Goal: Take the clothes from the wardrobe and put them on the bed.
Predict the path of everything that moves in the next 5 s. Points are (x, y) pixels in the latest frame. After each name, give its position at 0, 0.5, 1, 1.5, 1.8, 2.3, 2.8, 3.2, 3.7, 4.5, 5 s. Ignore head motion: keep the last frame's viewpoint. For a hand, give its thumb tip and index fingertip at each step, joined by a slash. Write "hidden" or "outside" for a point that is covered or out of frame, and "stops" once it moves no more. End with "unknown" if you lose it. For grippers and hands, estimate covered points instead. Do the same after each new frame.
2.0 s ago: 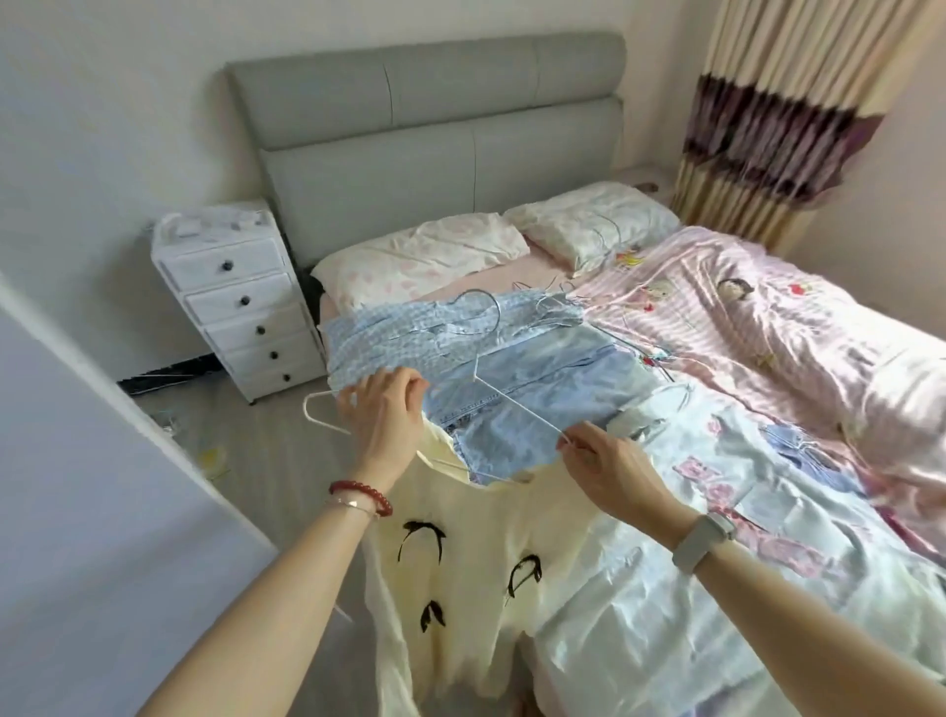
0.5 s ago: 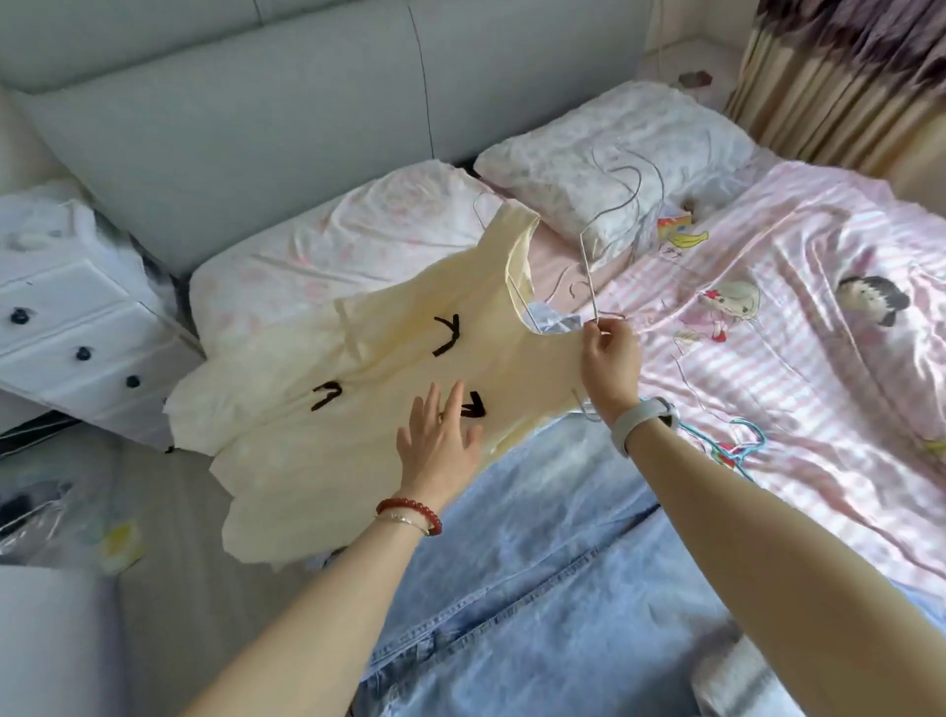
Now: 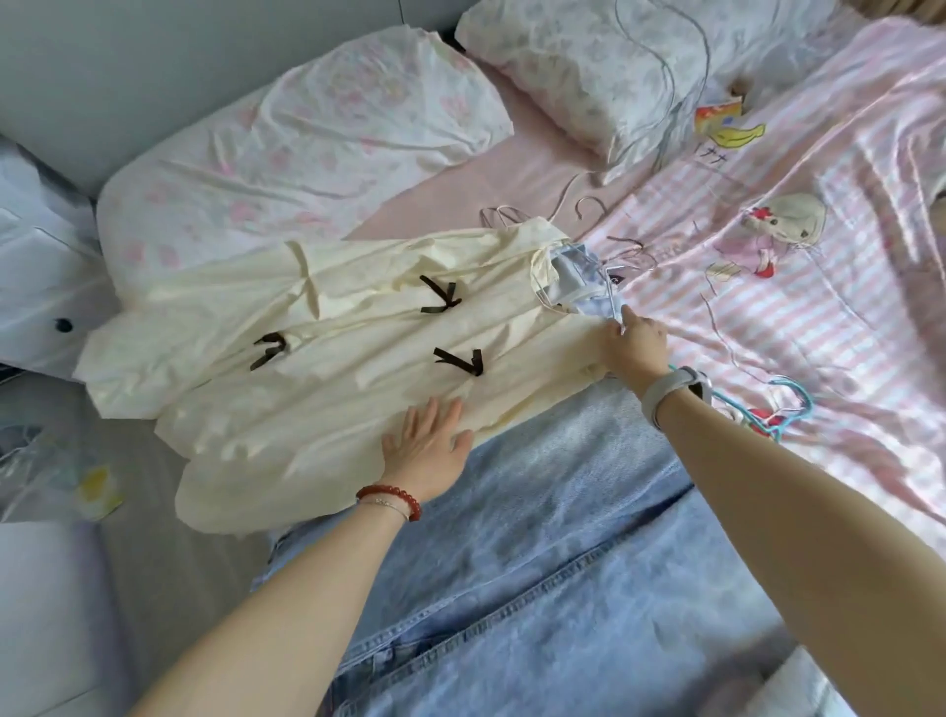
cream dress with black bows on hanger: (355, 362) (336, 319) stops
left hand: (467, 425)/(458, 391) (288, 514)/(279, 457) outside unknown
right hand: (616, 325)/(615, 323) (443, 473)/(447, 421) outside unknown

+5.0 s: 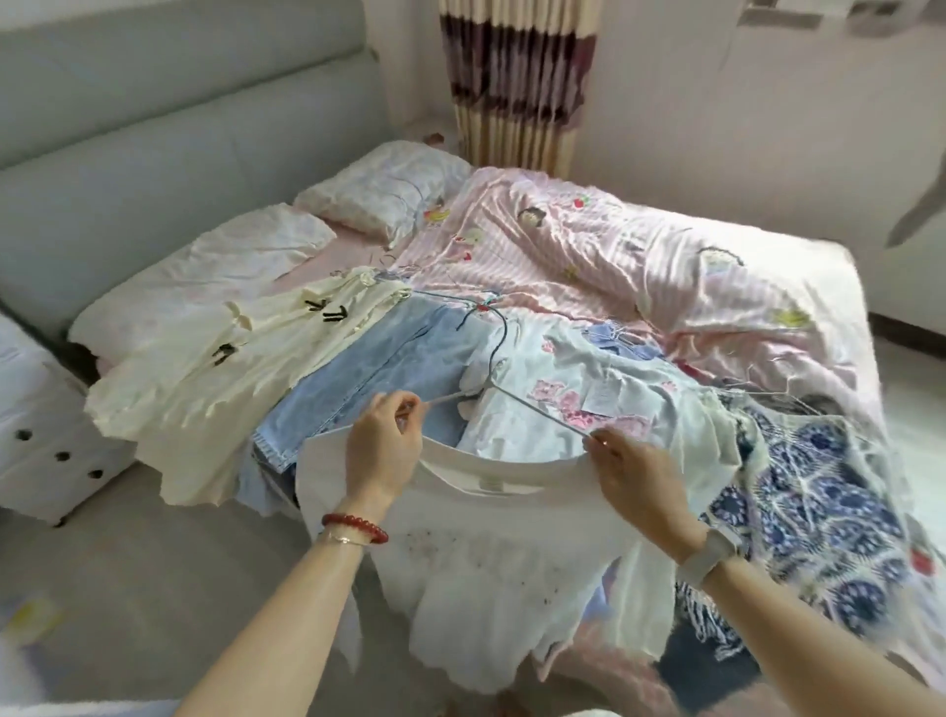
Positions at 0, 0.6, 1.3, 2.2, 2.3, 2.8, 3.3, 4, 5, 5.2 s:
white embellished sweatshirt on hanger: (488, 562) (588, 416) (571, 465) (556, 433) stops
left hand: (418, 401)/(417, 407) (601, 276)/(598, 237) (591, 414)/(577, 392) (312, 593)/(283, 581) outside unknown
right hand: (587, 433)/(592, 442) (759, 266)/(744, 269) (673, 355)/(673, 352) (420, 467)/(397, 456) (337, 577)/(314, 561) unknown

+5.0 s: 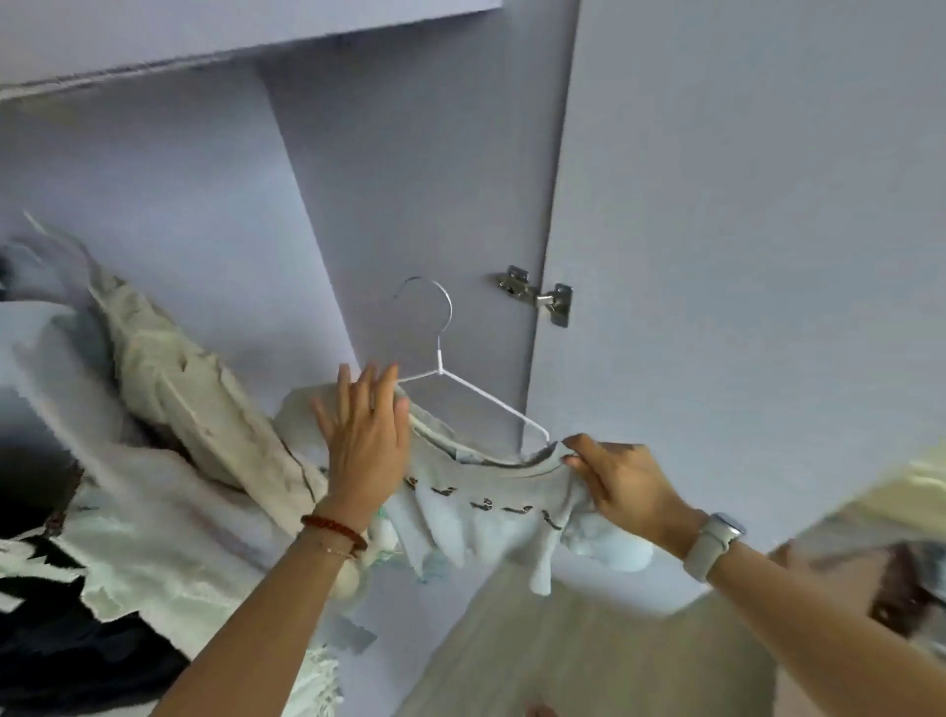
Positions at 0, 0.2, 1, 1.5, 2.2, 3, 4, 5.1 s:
gray dog-print T-shirt on hanger: (473, 503) (624, 605) outside hidden hidden hidden hidden hidden
beige pleated skirt on hanger: (207, 407) (207, 407) (207, 407) (207, 407) (207, 407) (207, 407) (207, 407) (268, 377)
left hand: (401, 397)/(399, 377) (536, 479)/(537, 484) outside unknown
right hand: (565, 450)/(563, 448) (728, 567)/(711, 555) unknown

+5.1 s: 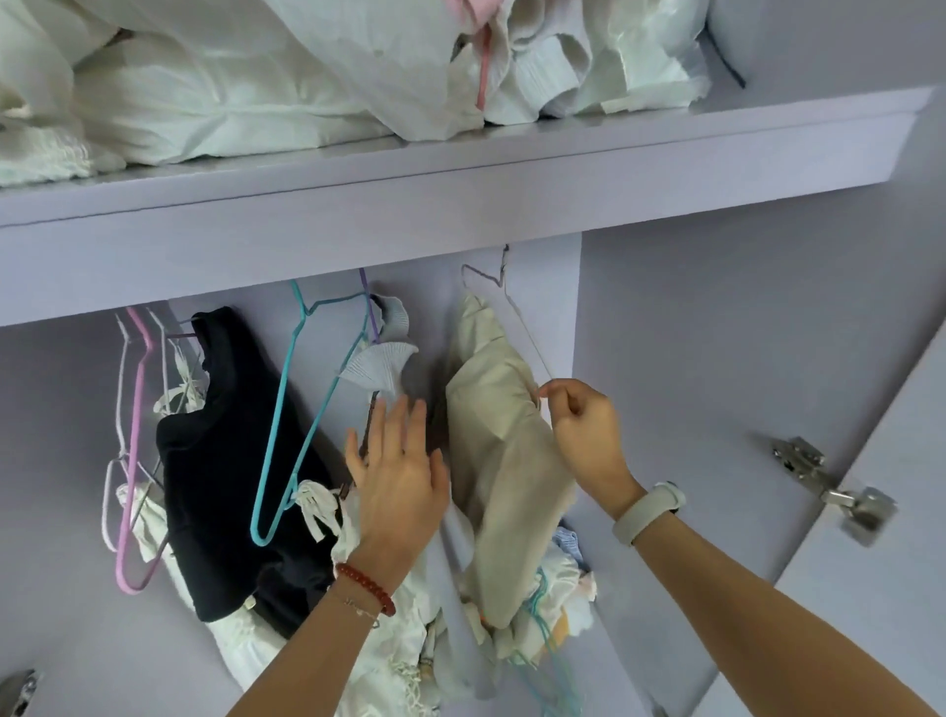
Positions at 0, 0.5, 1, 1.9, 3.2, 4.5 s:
beige pleated skirt on hanger: (503, 458) outside outside hidden hidden hidden
left hand: (432, 455)/(418, 409) (658, 563)/(652, 559) outside unknown
right hand: (560, 391)/(536, 394) (801, 716)/outside unknown

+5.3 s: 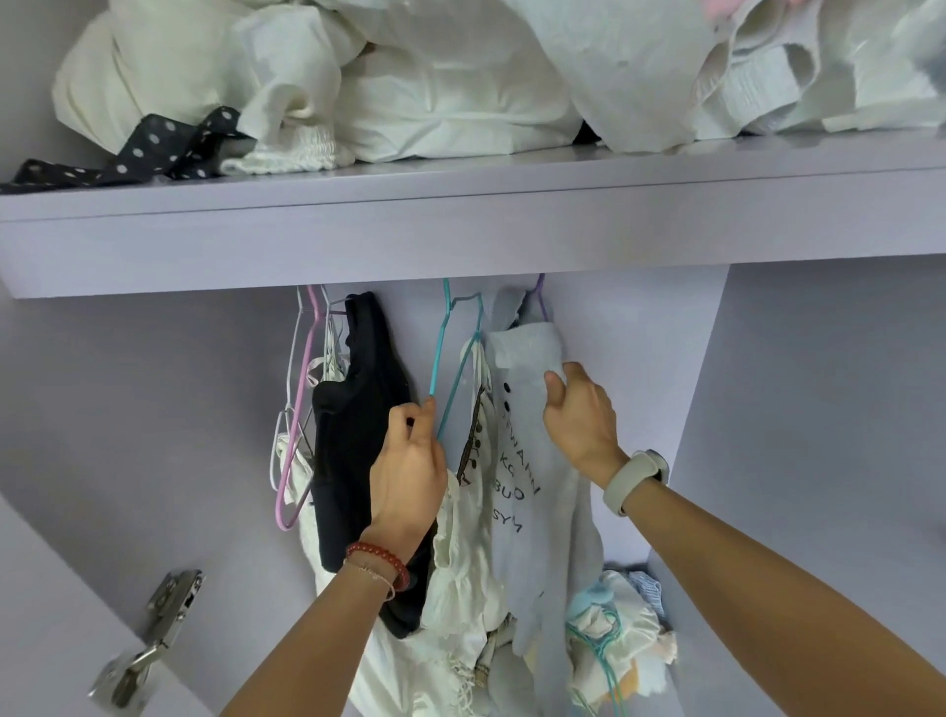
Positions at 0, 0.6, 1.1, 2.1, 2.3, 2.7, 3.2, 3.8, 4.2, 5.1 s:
gray lettered polo sweater on purple hanger: (540, 480) (591, 514) outside hidden hidden hidden hidden hidden hidden hidden
left hand: (427, 438)/(426, 400) (444, 442)/(434, 404) (671, 630)/(668, 580) unknown
right hand: (552, 370)/(560, 371) (619, 424)/(623, 440) outside unknown

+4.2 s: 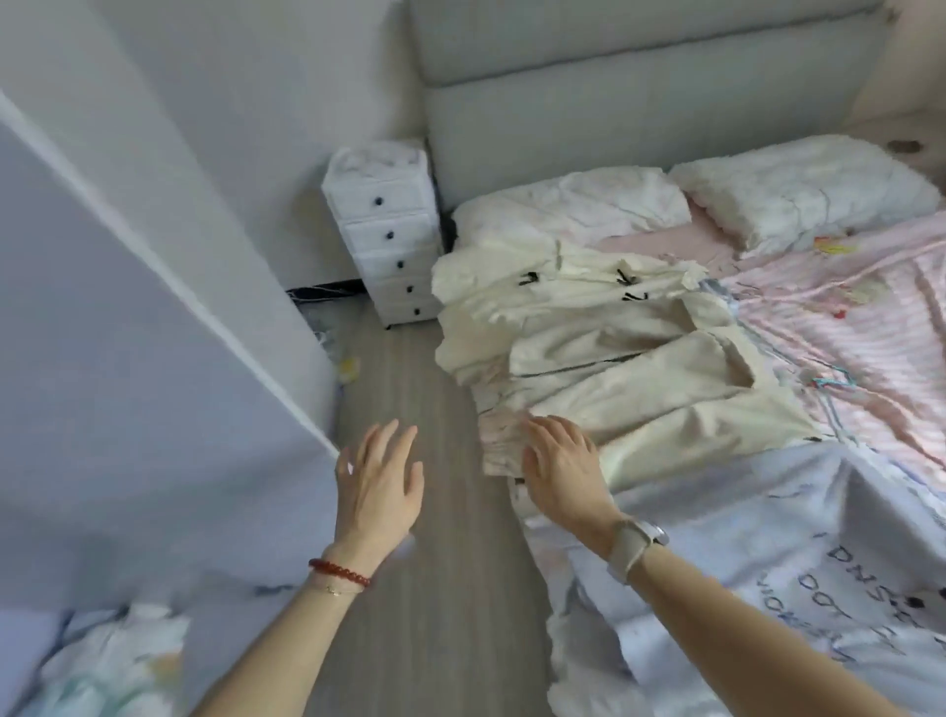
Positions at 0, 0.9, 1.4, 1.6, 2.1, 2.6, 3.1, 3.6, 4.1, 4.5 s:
white strappy dress on teal hanger: hidden hidden hidden hidden hidden outside outside (378, 520) (475, 410) (385, 325)
right hand: (527, 452)/(518, 439) outside unknown

